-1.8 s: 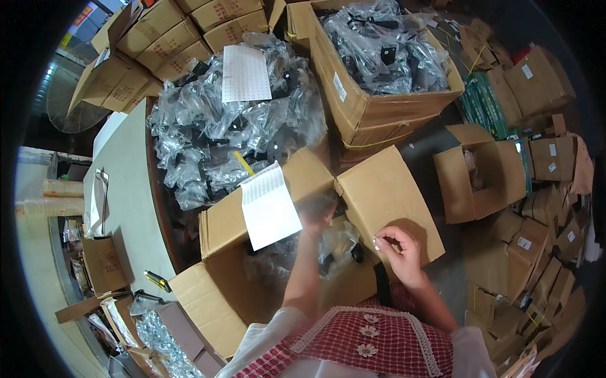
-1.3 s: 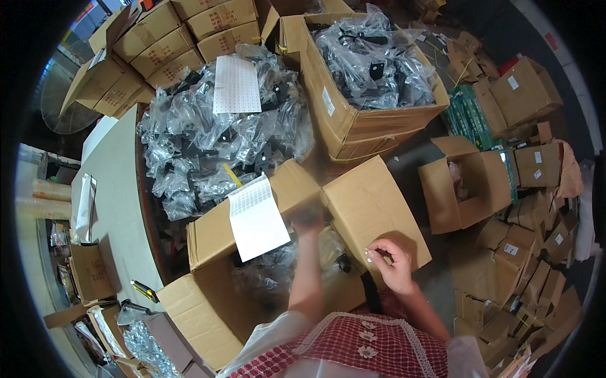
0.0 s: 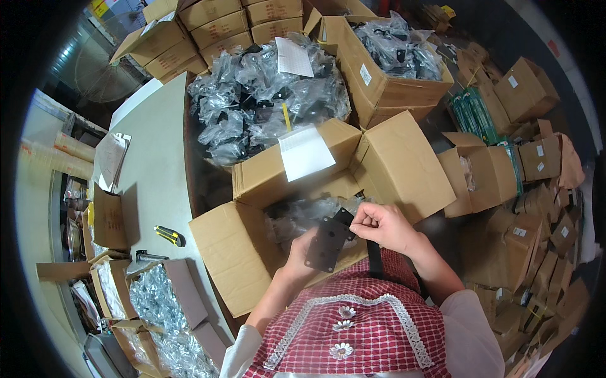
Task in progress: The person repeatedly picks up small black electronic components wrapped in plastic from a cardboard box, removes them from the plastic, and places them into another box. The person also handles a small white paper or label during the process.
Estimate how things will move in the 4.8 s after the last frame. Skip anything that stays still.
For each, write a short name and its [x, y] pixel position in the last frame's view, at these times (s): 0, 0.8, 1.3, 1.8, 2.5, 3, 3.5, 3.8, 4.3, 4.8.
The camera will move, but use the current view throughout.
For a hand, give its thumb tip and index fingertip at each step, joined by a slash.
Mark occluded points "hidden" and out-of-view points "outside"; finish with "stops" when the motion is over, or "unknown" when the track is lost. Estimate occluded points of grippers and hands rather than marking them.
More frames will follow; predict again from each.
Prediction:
black metal bracket in plastic bag: [329, 242] [328, 243] [334, 253] [327, 255] [349, 162] [392, 45] hidden hidden hidden hidden
left hand: [335, 246]/[336, 231] [335, 252]/[331, 238] [341, 258]/[335, 238] [337, 256]/[336, 241] [351, 186]/[351, 158] [387, 66]/[392, 49] [374, 79]/[379, 62] [295, 159]/[304, 152] [313, 257]/[311, 250] [325, 252]/[320, 248]
right hand: [353, 228]/[357, 225] [341, 239]/[347, 232] [332, 261]/[315, 248] [327, 253]/[316, 237] [402, 176]/[400, 169] [455, 184]/[457, 176] [444, 191]/[445, 180] [425, 197]/[426, 186] [357, 211]/[352, 199] [338, 228]/[339, 227]

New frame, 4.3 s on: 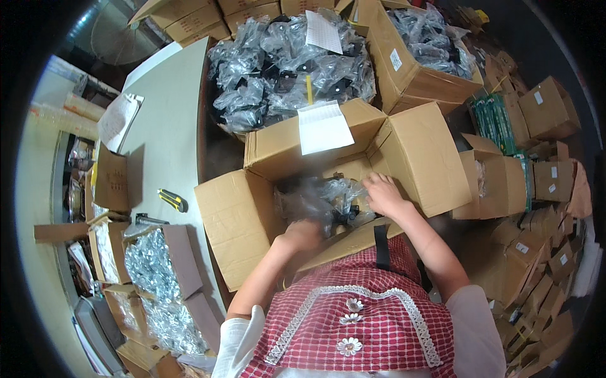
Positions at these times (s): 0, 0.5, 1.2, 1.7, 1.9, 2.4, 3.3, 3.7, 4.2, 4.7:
bunch of bagged black brackets: hidden [306, 207] [298, 206] [297, 222] [299, 267] [286, 291] [292, 282] [283, 274] [274, 292] [283, 288]
left hand: [318, 238]/[317, 231] [330, 234]/[326, 229] [319, 222]/[314, 218] [298, 222]/[302, 216] [303, 268]/[300, 253] [298, 290]/[302, 283] [299, 279]/[300, 264] [296, 268]/[290, 260] [281, 282]/[284, 276] [297, 278]/[294, 273]
right hand: [370, 197]/[366, 184] [346, 211]/[347, 211] [349, 203]/[337, 204] [332, 168]/[319, 165] [316, 209]/[305, 202] [359, 206]/[356, 204] [340, 227]/[340, 220] [317, 288]/[299, 279] [309, 231]/[304, 227] [317, 230]/[313, 230]

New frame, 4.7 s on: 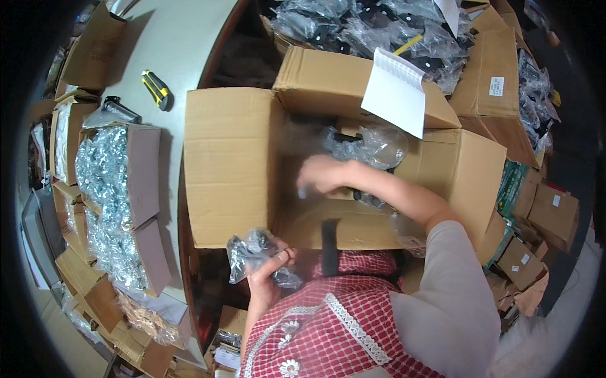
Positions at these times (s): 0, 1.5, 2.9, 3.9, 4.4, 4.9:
bunch of bagged black brackets: [260, 258] [295, 242] [298, 234] [282, 205] [295, 255] [292, 228]
black metal bracket in plastic bag: [369, 148] [372, 163] [357, 170] [331, 202] [335, 233] [323, 213]
left hand: [283, 255]/[279, 243] [319, 267]/[321, 226] [324, 250]/[322, 211] [308, 211]/[307, 191] [313, 286]/[316, 248] [312, 229]/[324, 211]
right hand: [314, 189]/[309, 185] [442, 211]/[402, 168] [361, 236]/[357, 201] [364, 226]/[356, 255] [358, 277]/[356, 275] [365, 228]/[334, 234]

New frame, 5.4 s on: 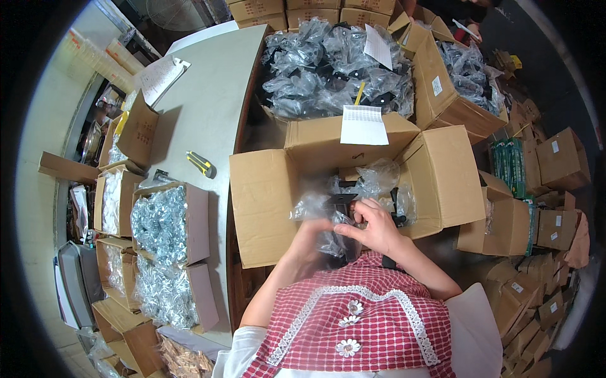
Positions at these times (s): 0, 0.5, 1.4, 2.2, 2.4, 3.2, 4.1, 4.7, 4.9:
white sticker sheet: [364, 126] [364, 126] [364, 126] [364, 126] [364, 126] [364, 126] [364, 126] [360, 130] [356, 145]
bunch of bagged black brackets: [319, 217] [325, 243] [313, 248] [311, 197] [315, 201] [333, 201] [329, 221] [326, 209] [317, 201]
black metal bracket in plastic bag: [343, 213] [351, 236] hidden hidden hidden hidden hidden hidden hidden
left hand: [330, 219]/[338, 216] [328, 208]/[342, 217] [306, 252]/[307, 248] [327, 215]/[321, 198] [327, 210]/[319, 195] [356, 218]/[343, 185] [344, 229]/[346, 218] [346, 221]/[333, 195] [332, 219]/[329, 177]
right hand: [339, 229]/[354, 215] [360, 240]/[344, 221] [322, 253]/[316, 223] [328, 236]/[327, 190] [369, 166]/[364, 157] [360, 205]/[352, 192] [350, 214]/[346, 212] [373, 138]/[381, 132] [374, 164]/[379, 148]

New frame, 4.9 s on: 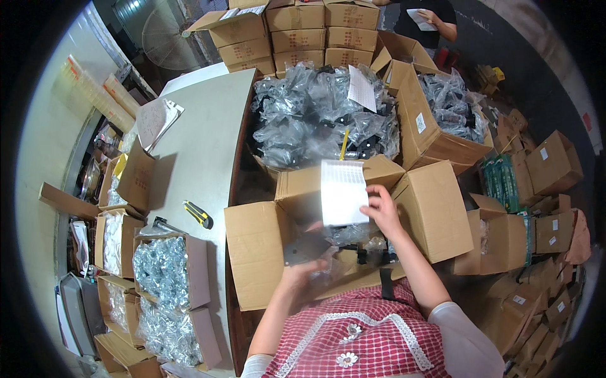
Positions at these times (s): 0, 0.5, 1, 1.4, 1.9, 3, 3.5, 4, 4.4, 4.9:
white sticker sheet: [344, 193] [341, 214] [348, 236] [346, 244] [352, 258] [359, 262] [359, 267] [358, 268] [358, 268] [355, 262]
bunch of bagged black brackets: [309, 251] [317, 231] [326, 264] [324, 269] [316, 272] [306, 275] [320, 284] [316, 288] [313, 283] [322, 280]
left hand: [323, 268]/[319, 228] [332, 243]/[329, 229] [342, 279]/[332, 244] [344, 284]/[329, 245] [333, 287]/[319, 249] [316, 299]/[308, 279] [336, 291]/[329, 263] [334, 294]/[329, 266] [327, 296]/[322, 271] [335, 297]/[329, 262]
right hand: [362, 209]/[367, 192] [378, 239]/[375, 230] [352, 239]/[355, 221] [353, 244]/[354, 229] [356, 259]/[356, 238] [375, 250]/[367, 241] [371, 244]/[358, 237] [365, 258]/[358, 246] [365, 258]/[358, 247] [371, 254]/[363, 245]

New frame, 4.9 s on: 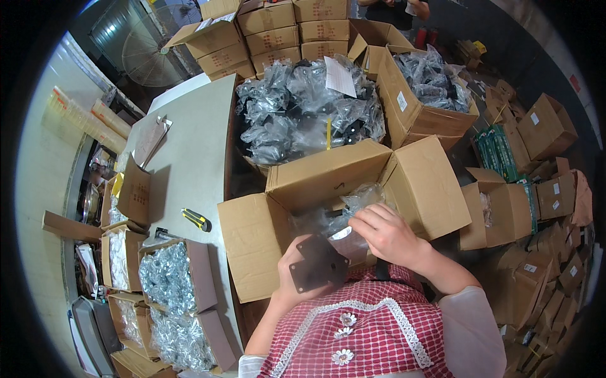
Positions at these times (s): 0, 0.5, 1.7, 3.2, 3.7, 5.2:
bunch of bagged black brackets: [319, 265] [313, 251] [328, 260] [333, 257] [336, 258] [343, 258]
left hand: [335, 280]/[323, 245] [331, 266]/[330, 250] [342, 266]/[333, 239] [346, 267]/[336, 236] [347, 267]/[340, 237] [355, 262]/[350, 238]
right hand: [365, 232]/[355, 224] [363, 243]/[357, 236] [344, 235]/[339, 228] [361, 238]/[341, 233] [356, 232]/[341, 233] [350, 254]/[333, 239]

